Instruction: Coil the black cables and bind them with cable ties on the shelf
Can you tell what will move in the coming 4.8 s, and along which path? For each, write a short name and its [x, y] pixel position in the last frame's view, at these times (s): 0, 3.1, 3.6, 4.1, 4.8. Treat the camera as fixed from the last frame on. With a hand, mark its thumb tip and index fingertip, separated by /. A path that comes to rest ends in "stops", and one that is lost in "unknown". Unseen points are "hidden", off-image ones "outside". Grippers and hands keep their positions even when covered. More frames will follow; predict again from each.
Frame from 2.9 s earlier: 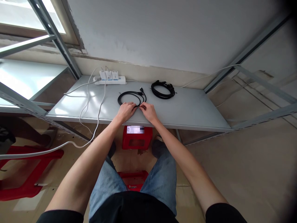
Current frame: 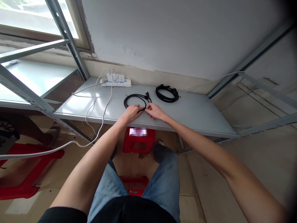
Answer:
left hand: [143, 111]/[145, 109] [140, 110]/[142, 112] [142, 110]/[142, 112] [142, 110]/[141, 113] [142, 110]/[143, 111]

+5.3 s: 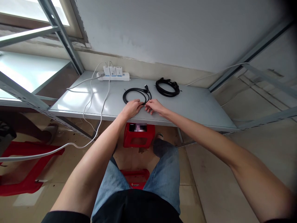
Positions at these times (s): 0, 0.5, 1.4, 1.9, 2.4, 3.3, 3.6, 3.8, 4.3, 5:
thin black coiled cable: [137, 96] [137, 96] [138, 98] [139, 93] [144, 86] stops
left hand: [142, 105]/[144, 105] [142, 105]/[144, 105] [135, 108]/[136, 105] [138, 102]/[136, 103] [149, 92]/[147, 94] [121, 102]/[118, 92] stops
right hand: [145, 105]/[145, 107] [147, 103]/[148, 108] [157, 100]/[153, 102] [157, 99]/[153, 102] [157, 99]/[153, 102] [169, 104]/[169, 95] [177, 104]/[177, 100] stops

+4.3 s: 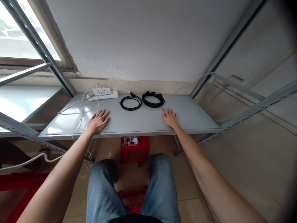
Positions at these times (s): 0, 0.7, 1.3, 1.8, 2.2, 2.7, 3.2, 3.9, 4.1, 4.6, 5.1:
right hand: [163, 114]/[164, 109] [163, 113]/[163, 109] [163, 114]/[163, 110] [161, 116]/[163, 110] [161, 116]/[162, 110] [160, 115]/[162, 110] [161, 115]/[162, 110] [161, 135]/[155, 127] stops

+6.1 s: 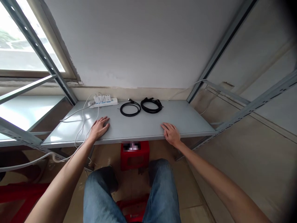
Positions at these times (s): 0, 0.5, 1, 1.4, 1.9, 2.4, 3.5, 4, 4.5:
left hand: [109, 124]/[110, 119] [108, 123]/[110, 118] [108, 123]/[110, 119] [108, 123]/[110, 119] [108, 123]/[110, 119] [108, 123]/[110, 119] [127, 125]/[132, 116] [132, 124]/[136, 119] [132, 124]/[135, 119]
right hand: [165, 130]/[160, 126] [166, 131]/[161, 126] [166, 131]/[161, 125] [166, 131]/[162, 125] [166, 131]/[162, 125] [160, 126]/[159, 127] [137, 118]/[136, 119] stops

